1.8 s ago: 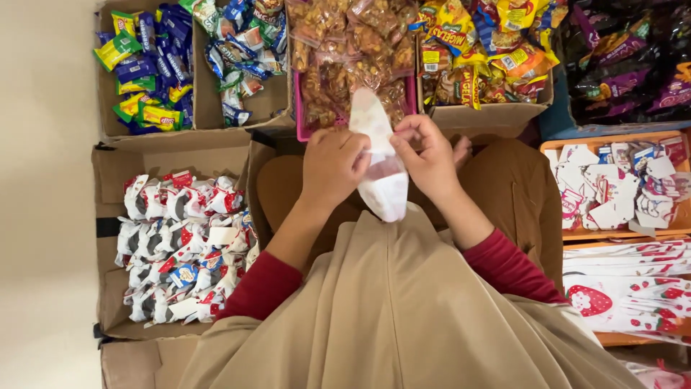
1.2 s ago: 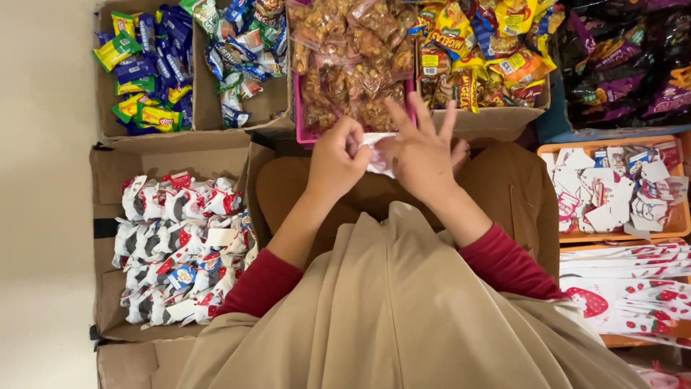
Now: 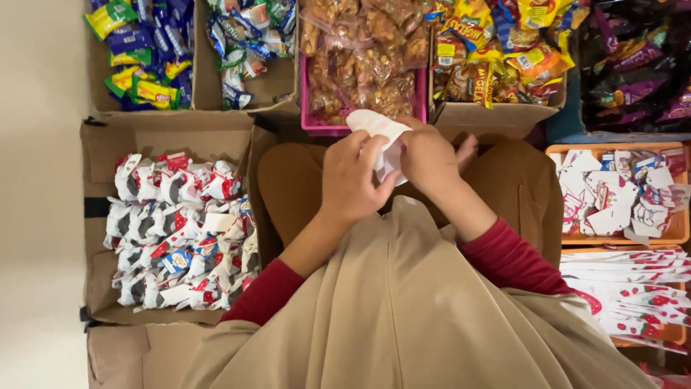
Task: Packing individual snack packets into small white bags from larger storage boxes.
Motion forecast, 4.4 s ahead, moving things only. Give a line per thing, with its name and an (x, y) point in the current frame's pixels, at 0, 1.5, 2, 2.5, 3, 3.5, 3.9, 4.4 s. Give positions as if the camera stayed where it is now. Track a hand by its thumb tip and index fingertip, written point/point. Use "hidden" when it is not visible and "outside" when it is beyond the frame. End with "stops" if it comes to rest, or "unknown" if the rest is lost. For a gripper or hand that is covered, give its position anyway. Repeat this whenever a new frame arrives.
white strawberry-print bag: (383, 146) (279, 143) (280, 163) (283, 157) (284, 175) (273, 150) (264, 138) (265, 137)
clear packet of brown snacks: hidden (315, 86) (273, 146) (285, 152) (289, 174) (271, 148) (262, 138) (260, 137)
left hand: (399, 172)/(386, 137) (254, 148)/(250, 149) (258, 162)/(257, 161) (274, 157)/(270, 158) (266, 164)/(250, 157) (243, 147)/(240, 147) (237, 140)/(234, 140) (246, 149)/(239, 126)
right hand: (404, 147)/(398, 145) (321, 82)/(320, 73) (289, 134)/(283, 131) (290, 147)/(291, 142) (298, 167)/(282, 164) (275, 82)/(271, 82) (294, 54)/(294, 42) (273, 76)/(270, 60)

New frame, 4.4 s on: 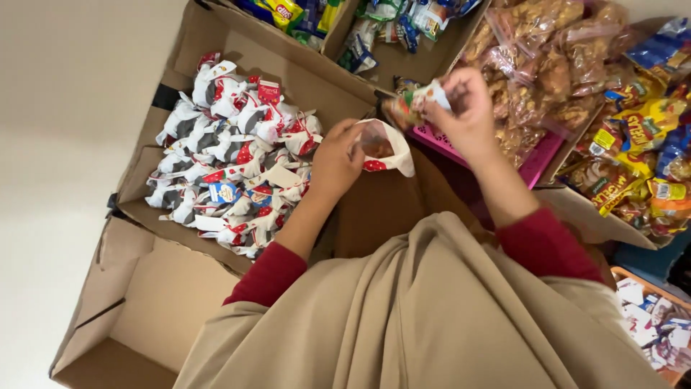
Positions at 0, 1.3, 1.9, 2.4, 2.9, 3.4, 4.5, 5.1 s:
white strawberry-print bag: (383, 151) (374, 163) (367, 153) (363, 135) (355, 136) (373, 125) (392, 82) (426, 88)
clear packet of brown snacks: (378, 148) hidden hidden hidden hidden (373, 128) (386, 84) hidden
green and white snack packet: (416, 104) (373, 153) (383, 146) (378, 139) (373, 131) (378, 115) (400, 72) (423, 74)
dark blue snack packet: hidden hidden hidden hidden hidden hidden outside (406, 71)
left hand: (356, 150)/(365, 125) (361, 172)/(367, 146) (370, 169)/(353, 135) (385, 158)/(348, 126) (375, 152)/(360, 136) (361, 114)/(327, 84) outside (399, 97)/(391, 79)
right hand: (434, 100)/(448, 88) (390, 167)/(388, 148) (393, 156)/(381, 131) (387, 138)/(388, 116) (378, 146)/(371, 119) (395, 92)/(369, 104) (423, 55)/(394, 59) (463, 52)/(435, 69)

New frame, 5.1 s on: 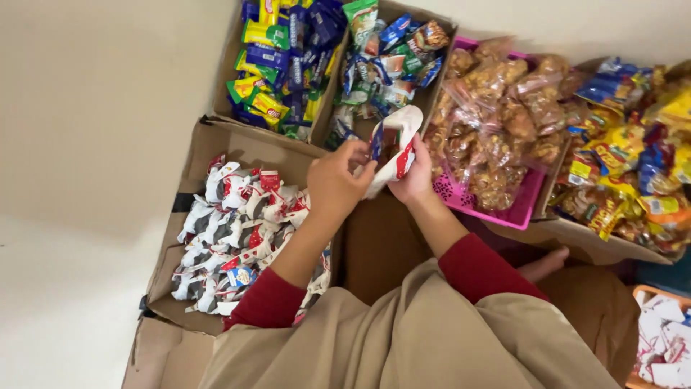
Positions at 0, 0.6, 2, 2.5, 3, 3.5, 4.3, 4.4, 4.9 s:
white strawberry-print bag: (396, 153) (478, 227) outside outside outside outside outside outside outside
green and white snack packet: (391, 143) hidden outside outside outside hidden hidden hidden hidden
dark blue snack packet: (377, 143) (471, 222) outside outside (645, 388) hidden hidden hidden hidden
left hand: (375, 164)/(366, 151) (468, 233)/(461, 225) outside outside outside outside outside outside outside
right hand: (419, 121)/(399, 138) (500, 206)/(480, 194) outside outside outside outside (622, 387)/(670, 388) (621, 387)/outside outside

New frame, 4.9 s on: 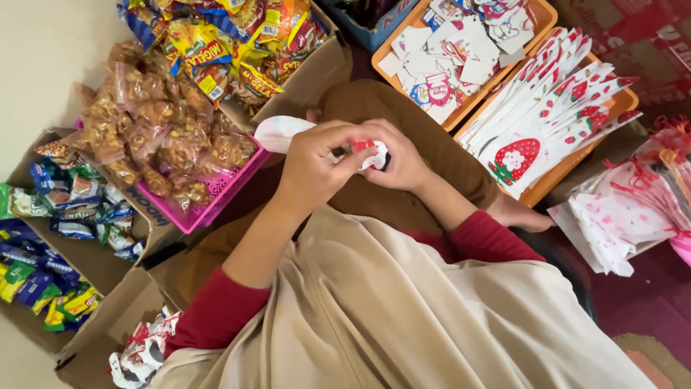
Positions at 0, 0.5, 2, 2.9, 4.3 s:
white strawberry-print bag: (367, 153) (355, 125) (320, 146) (351, 157) (371, 167)
small paper tag: hidden hidden (362, 131) (367, 127) (387, 132)
left hand: (370, 152)/(375, 141) (362, 136)/(364, 121) (369, 162)/(372, 161) (313, 154)/(299, 107) (357, 157)/(359, 150)
right hand: (356, 172)/(353, 131) (452, 47)/(455, 40) (381, 191)/(375, 177) (397, 172)/(391, 167) (367, 152)/(367, 106)

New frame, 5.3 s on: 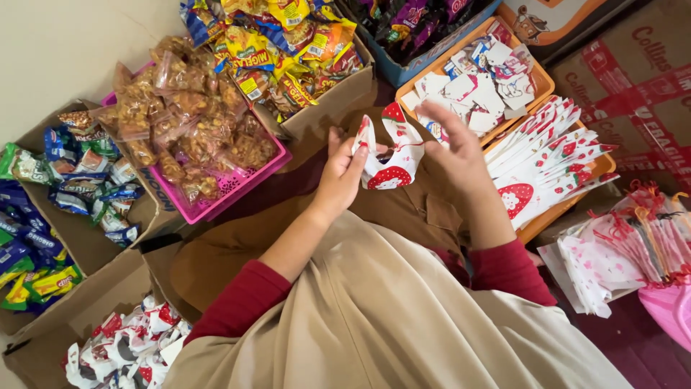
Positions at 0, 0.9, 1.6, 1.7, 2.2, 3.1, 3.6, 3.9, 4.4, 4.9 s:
white strawberry-print bag: (390, 165) (373, 164) (375, 164) (374, 164) (366, 166) (225, 255) (135, 368) (183, 338) (188, 331) hidden
small paper tag: hidden (394, 159) (391, 156) (398, 156) (354, 142) hidden hidden hidden hidden hidden
left hand: (369, 147)/(381, 141) (378, 153)/(367, 143) (371, 151)/(370, 146) (369, 149)/(369, 146) (336, 149)/(334, 152) (238, 268)/(197, 257) (151, 365)/(112, 387) (208, 341)/(170, 343) (206, 333)/(181, 324) (234, 283)/(217, 275)
right hand: (425, 144)/(425, 103) (384, 167)/(388, 141) (382, 169)/(378, 162) (383, 163)/(381, 126) (406, 196)/(404, 194) (367, 167)/(363, 146) (361, 154)/(361, 140) (360, 154)/(361, 140) (362, 156)/(365, 141) (361, 152)/(370, 133)

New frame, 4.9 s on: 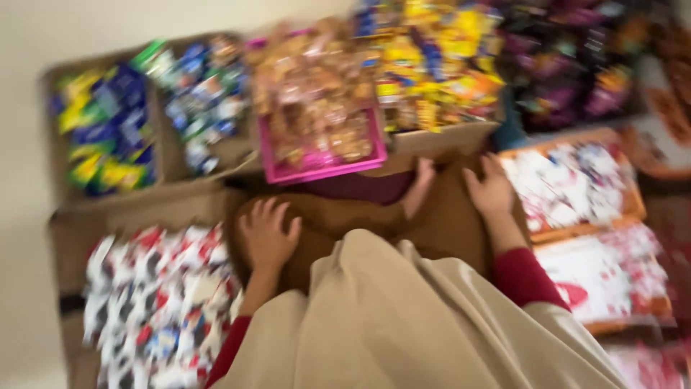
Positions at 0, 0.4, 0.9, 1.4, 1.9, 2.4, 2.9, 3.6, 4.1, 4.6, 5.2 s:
white strawberry-print bag: (578, 287) (578, 287) (593, 293) (620, 302) (521, 200) (462, 213) (417, 194) (416, 194) (397, 216) (400, 188) (391, 211)
left hand: (298, 220)/(287, 205) (294, 189)/(282, 181) (295, 187)/(283, 189) (295, 183)/(285, 185) (488, 190)/(485, 176) (459, 192)/(470, 182) (415, 182)/(414, 176) (401, 191)/(395, 188) (396, 187)/(394, 196) (417, 213)/(375, 192) (375, 196)/(383, 185)
right hand: (467, 170)/(483, 158) (514, 176)/(519, 178) (556, 299)/(566, 286) (601, 296)/(602, 298) (501, 222)/(500, 213) (499, 208)/(510, 185) (420, 252)/(412, 211) (437, 181)/(434, 178) (395, 208)/(399, 166) (418, 183)/(417, 167) (399, 189)/(394, 179)

